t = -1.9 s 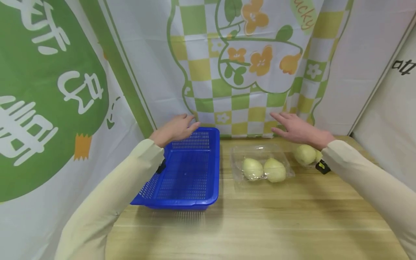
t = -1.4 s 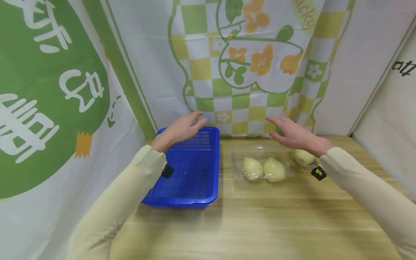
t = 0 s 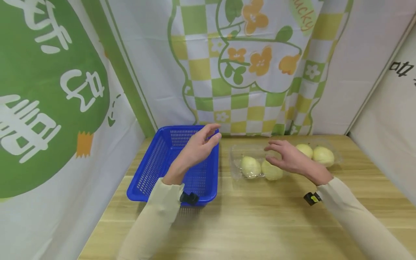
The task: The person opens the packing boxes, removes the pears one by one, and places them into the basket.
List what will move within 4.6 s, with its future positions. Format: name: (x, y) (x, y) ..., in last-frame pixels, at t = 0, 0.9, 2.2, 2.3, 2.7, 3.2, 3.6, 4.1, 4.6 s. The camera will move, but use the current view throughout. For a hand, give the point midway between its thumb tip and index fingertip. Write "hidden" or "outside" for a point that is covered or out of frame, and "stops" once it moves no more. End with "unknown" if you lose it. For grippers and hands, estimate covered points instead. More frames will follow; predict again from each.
left hand: (216, 131) (245, 160) (232, 165) (232, 165) (230, 164) stops
right hand: (258, 154) (258, 161) (258, 166) (258, 166) (258, 169) stops

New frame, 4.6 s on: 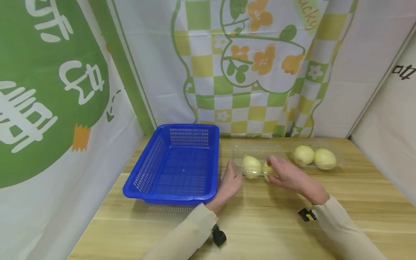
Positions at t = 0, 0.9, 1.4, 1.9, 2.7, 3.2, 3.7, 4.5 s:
right hand: (261, 170) (263, 173) (263, 172) (264, 170) (264, 168) (265, 163) (271, 155) (271, 141)

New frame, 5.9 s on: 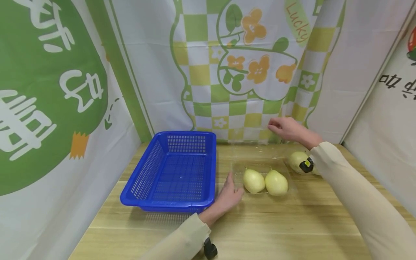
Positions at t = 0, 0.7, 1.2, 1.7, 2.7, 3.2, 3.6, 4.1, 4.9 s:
left hand: (230, 178) (230, 178) (230, 180) (230, 183) (240, 182) (245, 175) (241, 170) (227, 159) (177, 144)
right hand: (261, 128) (264, 127) (266, 130) (265, 132) (254, 145) (252, 156) (248, 165) (247, 166) (244, 173)

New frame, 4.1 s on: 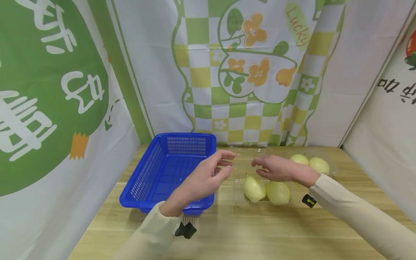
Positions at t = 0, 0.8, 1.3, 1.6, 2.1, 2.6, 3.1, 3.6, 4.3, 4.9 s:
pale yellow pear: (255, 189) (255, 189) (255, 189) (255, 189) (255, 189) (253, 188) (253, 187) (253, 187) (251, 185) (248, 174)
left hand: (228, 161) (178, 146) (152, 144) (136, 145) (132, 154) (137, 156) (142, 157) stops
right hand: (247, 169) (244, 175) (241, 183) (240, 185) (238, 188) (238, 191) (237, 192) (236, 192) (237, 191) (233, 175)

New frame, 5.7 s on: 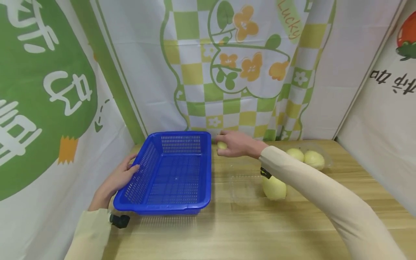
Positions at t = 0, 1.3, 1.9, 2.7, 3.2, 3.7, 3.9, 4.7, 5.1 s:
pale yellow pear: (226, 147) (188, 151) (173, 155) (166, 159) (165, 164) (166, 167) (160, 168) stops
right hand: (210, 147) (174, 152) (157, 156) (151, 159) (150, 165) (151, 163) (151, 161) (162, 150) (166, 151)

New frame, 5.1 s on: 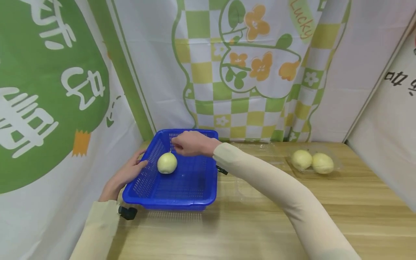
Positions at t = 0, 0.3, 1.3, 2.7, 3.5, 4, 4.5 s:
right hand: (174, 148) (179, 148) (211, 154) (251, 166) (255, 177) (255, 183) (256, 183)

